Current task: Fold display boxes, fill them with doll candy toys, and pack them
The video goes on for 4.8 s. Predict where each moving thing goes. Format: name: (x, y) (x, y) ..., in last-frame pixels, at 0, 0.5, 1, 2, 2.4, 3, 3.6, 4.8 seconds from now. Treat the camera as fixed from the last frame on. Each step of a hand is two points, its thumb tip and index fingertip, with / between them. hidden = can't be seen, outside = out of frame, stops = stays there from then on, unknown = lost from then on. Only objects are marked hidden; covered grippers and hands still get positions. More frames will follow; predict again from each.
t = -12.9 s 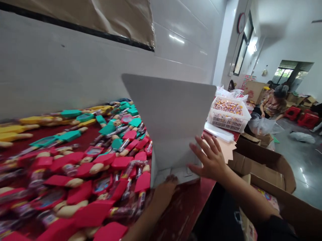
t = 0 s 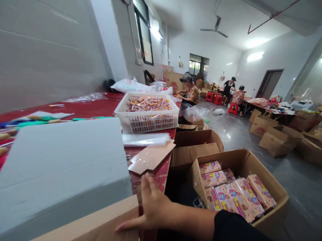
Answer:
display box with white lid: (68, 187) (52, 205) (105, 235) outside outside outside (109, 235) (70, 175)
brown cardboard insert: (96, 224) outside outside outside outside outside outside outside
right hand: outside/(137, 181) outside/(60, 236) outside outside outside unknown

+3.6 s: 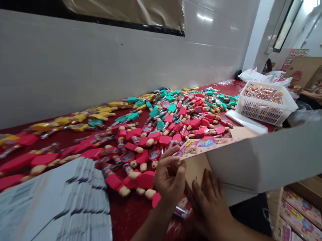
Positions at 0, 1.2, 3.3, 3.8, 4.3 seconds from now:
display box with white lid: (234, 167) (221, 121) (217, 123) stops
brown cardboard insert: (197, 173) (215, 159) (221, 160) stops
red doll candy toy: (147, 180) (147, 180) (224, 156) (209, 160) (206, 151)
red doll candy toy: (158, 201) (158, 201) hidden hidden (196, 176)
left hand: (182, 160)/(178, 159) (219, 166)/(214, 153) unknown
right hand: (195, 214)/(190, 182) (220, 162)/(219, 152) (231, 143)/(232, 145) (210, 154)/(212, 157) (201, 142)/(202, 140)

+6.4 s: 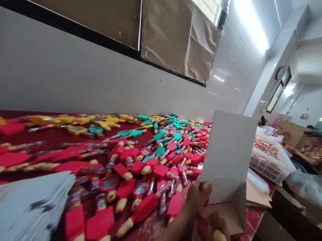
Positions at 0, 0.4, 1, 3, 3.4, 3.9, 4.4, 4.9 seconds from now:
display box with white lid: (226, 181) (226, 178) (228, 174) (210, 164) (211, 162) stops
red doll candy toy: hidden hidden (218, 214) hidden outside outside outside outside
red doll candy toy: (205, 195) (204, 198) (204, 195) (193, 188) stops
left hand: (211, 185)/(208, 181) (211, 194)/(206, 188) (209, 192)/(206, 190) (196, 183)/(198, 174) (195, 184)/(196, 175) (195, 184)/(195, 177) stops

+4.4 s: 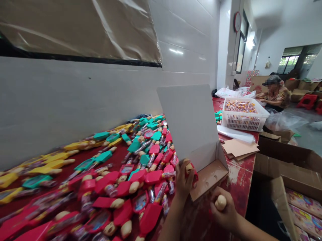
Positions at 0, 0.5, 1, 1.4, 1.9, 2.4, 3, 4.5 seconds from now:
display box with white lid: (195, 144) (194, 143) (193, 142) (195, 142) (193, 142) (193, 141) (189, 139) (209, 138)
red doll candy toy: (215, 209) (219, 205) (219, 198) (203, 192) (208, 190) (198, 184) (193, 184) (207, 186)
left hand: (191, 169)/(189, 163) (191, 169)/(189, 163) (191, 170)/(188, 163) (191, 170)/(189, 163) (191, 170)/(188, 163) (191, 170)/(188, 164) (191, 171)/(187, 162) (202, 170)/(199, 160)
right hand: (210, 205)/(212, 205) (216, 198)/(219, 203) (217, 186)/(219, 191) (202, 183)/(206, 188) (207, 180)/(212, 186) (196, 179)/(201, 181) (191, 177)/(195, 179) (207, 177)/(215, 177)

